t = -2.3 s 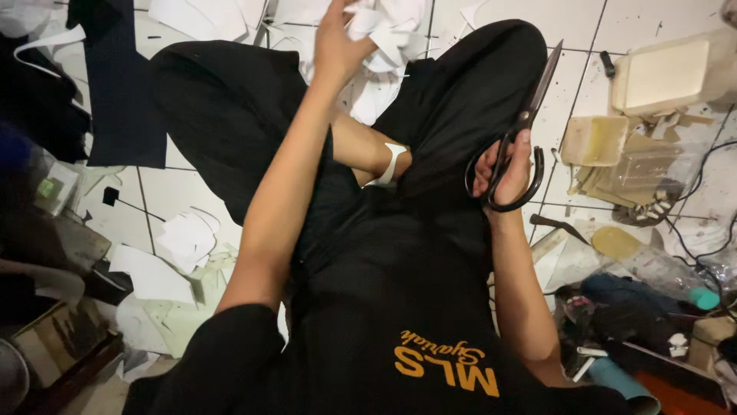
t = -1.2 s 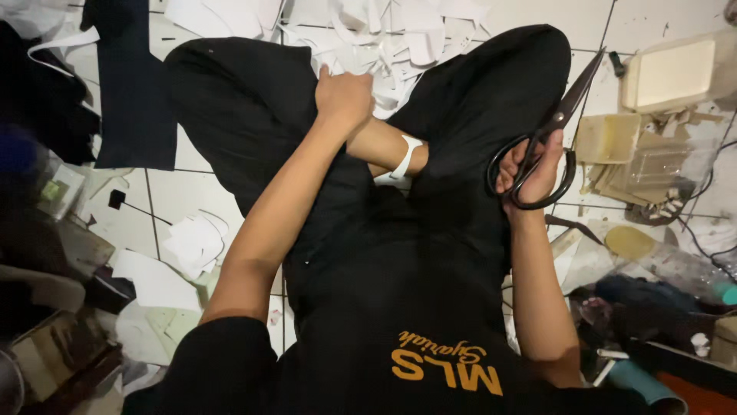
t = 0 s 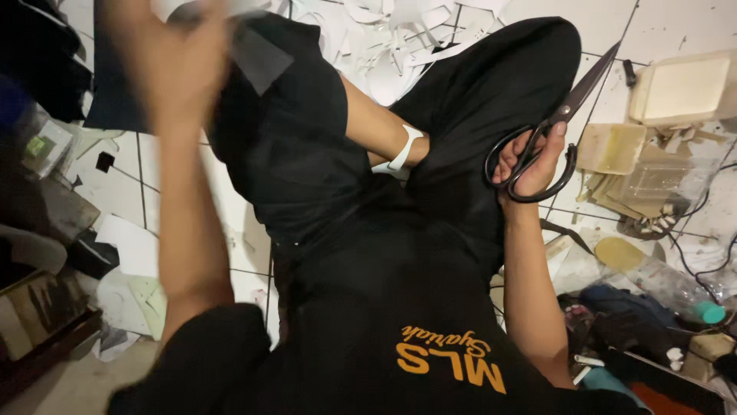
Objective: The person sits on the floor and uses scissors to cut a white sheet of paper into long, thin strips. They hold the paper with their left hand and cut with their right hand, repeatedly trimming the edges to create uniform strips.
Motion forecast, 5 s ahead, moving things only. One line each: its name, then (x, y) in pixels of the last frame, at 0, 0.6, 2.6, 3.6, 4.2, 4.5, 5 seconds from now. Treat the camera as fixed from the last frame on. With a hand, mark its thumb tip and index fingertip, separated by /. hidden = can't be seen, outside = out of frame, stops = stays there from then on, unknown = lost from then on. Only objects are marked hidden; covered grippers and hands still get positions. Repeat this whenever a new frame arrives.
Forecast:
large black scissors: (558, 118) (555, 115) (541, 131) (553, 168) (582, 142) (512, 132) (543, 129)
white paper with traced strip outline: hidden hidden outside hidden (364, 176) (410, 167) (390, 82)
stack of white paper sheets: hidden hidden outside hidden (419, 166) (395, 244) (395, 244)
left hand: outside (302, 54)/(284, 27) outside unknown
right hand: (562, 127)/(517, 151) (559, 127)/(514, 150) (546, 143)/(504, 165) (541, 172)/(515, 183) (515, 152)/(518, 163) (430, 166)/(458, 152) (484, 138)/(513, 122)

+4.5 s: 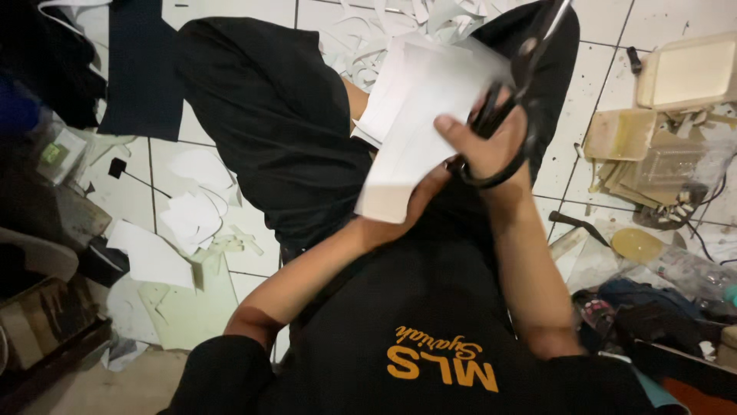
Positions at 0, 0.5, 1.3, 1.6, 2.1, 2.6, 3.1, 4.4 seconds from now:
large black scissors: (516, 78) (544, 62) (457, 167) (454, 156) (458, 160) (463, 163) (464, 166) (465, 172)
white paper with traced strip outline: (420, 133) (402, 28) (421, 16) (456, 20) (466, 18) (470, 21) (478, 26) (486, 22)
left hand: (402, 155)/(427, 156) (426, 101)/(425, 41) (414, 72)/outside (437, 102)/(449, 13) (443, 108)/(461, 20) (449, 102)/(457, 13) (447, 117)/(464, 27) (452, 109)/(457, 15)
right hand: (440, 117)/(465, 105) (490, 76)/(516, 60) (459, 223)/(428, 180) (461, 220)/(434, 195) (463, 228)/(439, 202) (466, 235)/(442, 208) (470, 239)/(442, 214) (468, 236)/(447, 219)

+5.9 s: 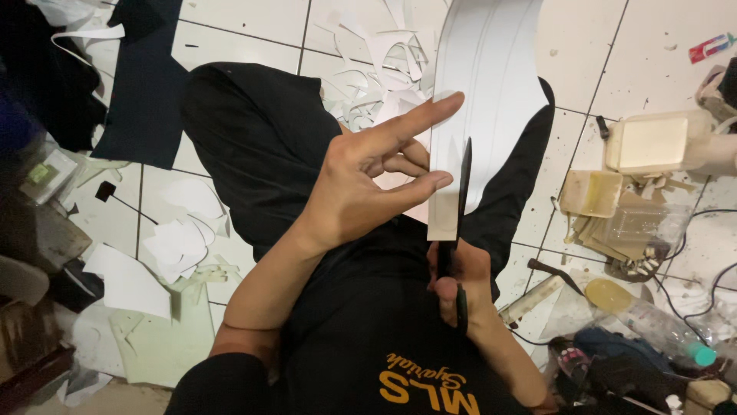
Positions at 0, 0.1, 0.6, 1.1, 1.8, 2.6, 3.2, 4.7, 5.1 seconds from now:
large black scissors: (457, 228) (457, 228) (457, 225) (457, 226) (450, 216) (443, 215) (445, 214) (451, 199) (456, 199)
white paper with traced strip outline: (478, 115) (477, 115) (481, 116) (475, 128) (459, 132) (446, 136) (444, 152) (433, 186) (427, 208)
left hand: (447, 179)/(451, 104) (445, 179)/(450, 105) (445, 190)/(451, 118) (448, 171)/(451, 97) (441, 146)/(441, 76) (429, 148)/(427, 73) (434, 161)/(434, 90) (440, 151)/(434, 144) (439, 166)/(436, 170)
right hand: (447, 290)/(433, 273) (446, 291)/(434, 274) (448, 287)/(435, 275) (443, 287)/(428, 273) (439, 267)/(426, 272) (432, 261)/(431, 269) (435, 255)/(430, 271) (447, 255)/(428, 242) (454, 256)/(423, 230)

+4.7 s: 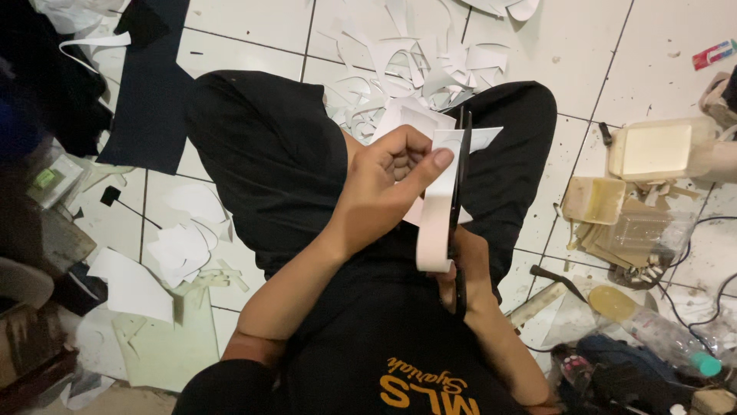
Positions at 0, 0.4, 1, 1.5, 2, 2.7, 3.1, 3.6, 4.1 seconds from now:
large black scissors: (456, 207) (461, 208) (462, 206) (456, 218) (454, 223) (457, 227) (451, 199) (456, 196) (456, 209)
white paper with traced strip outline: (438, 196) (432, 218) (408, 197) (406, 164) (401, 163) (412, 148) (409, 100) (401, 118) (407, 96)
left hand: (446, 162)/(439, 154) (444, 176)/(441, 180) (443, 159)/(447, 162) (437, 162)/(442, 168) (435, 169)/(429, 179) (430, 130)/(411, 124) (446, 137)/(432, 109) (448, 164)/(432, 133) (447, 169)/(438, 116)
right hand: (451, 265)/(433, 249) (459, 266)/(427, 238) (465, 271)/(430, 252) (471, 288)/(437, 267) (477, 293)/(448, 285) (485, 283)/(451, 283) (462, 261)/(424, 253) (456, 262)/(421, 217) (469, 283)/(433, 260)

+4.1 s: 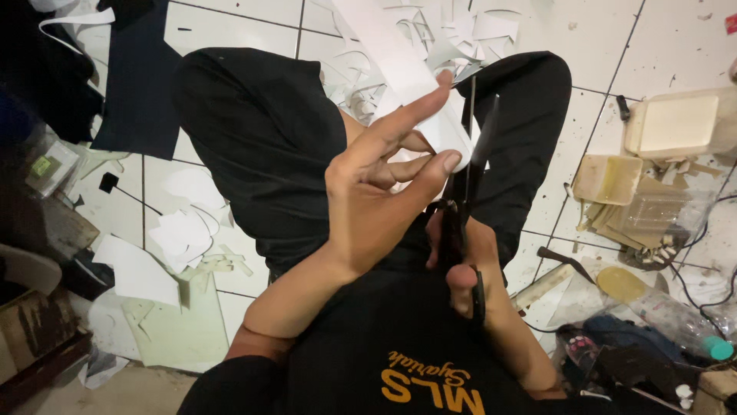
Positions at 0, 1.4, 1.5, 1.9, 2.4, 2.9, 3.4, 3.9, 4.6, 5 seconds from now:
large black scissors: (461, 198) (461, 207) (461, 206) (460, 202) (460, 205) (456, 213) (455, 218) (459, 223) stops
white paper with traced strip outline: (405, 75) (458, 58) (454, 54) (457, 50) (463, 56) (454, 77) (458, 90) (456, 100) (452, 109) (450, 111)
left hand: (451, 157)/(440, 97) (443, 163)/(469, 77) (442, 161)/(466, 74) (445, 159)/(468, 74) (454, 155)/(470, 73) (449, 150)/(462, 57) (449, 156)/(459, 74) (449, 155)/(461, 68) (446, 142)/(454, 58) (446, 145)/(448, 59)
right hand: (474, 281)/(436, 251) (465, 291)/(438, 256) (466, 288)/(440, 257) (460, 280)/(444, 257) (457, 283)/(438, 250) (452, 279)/(441, 259) (446, 271)/(440, 259) (450, 279)/(437, 256) (446, 276)/(434, 249) (443, 272)/(439, 255)

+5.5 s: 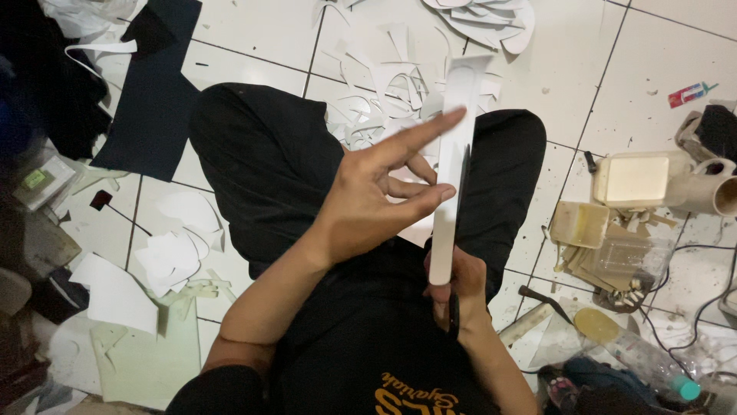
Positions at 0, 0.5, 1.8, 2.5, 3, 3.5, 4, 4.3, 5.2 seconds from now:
large black scissors: (455, 244) (455, 248) (461, 235) (463, 219) (455, 221) (454, 217) (454, 217) (453, 217) (447, 224)
white paper with traced strip outline: (450, 167) (451, 172) (455, 188) (451, 195) (433, 222) (411, 218) (419, 197) (417, 182) (408, 181)
left hand: (450, 191)/(454, 116) (451, 181)/(452, 112) (452, 193)/(455, 128) (450, 212)/(454, 148) (447, 182)/(434, 193) (443, 173)/(433, 180) (445, 161)/(443, 171) (447, 174)/(444, 183) (435, 188)/(429, 194)
right hand: (439, 281)/(429, 276) (428, 270)/(430, 273) (443, 283)/(433, 269) (454, 284)/(433, 261) (451, 282)/(417, 231) (470, 289)/(433, 275) (464, 286)/(430, 263) (469, 289)/(428, 267) (472, 291)/(437, 285)

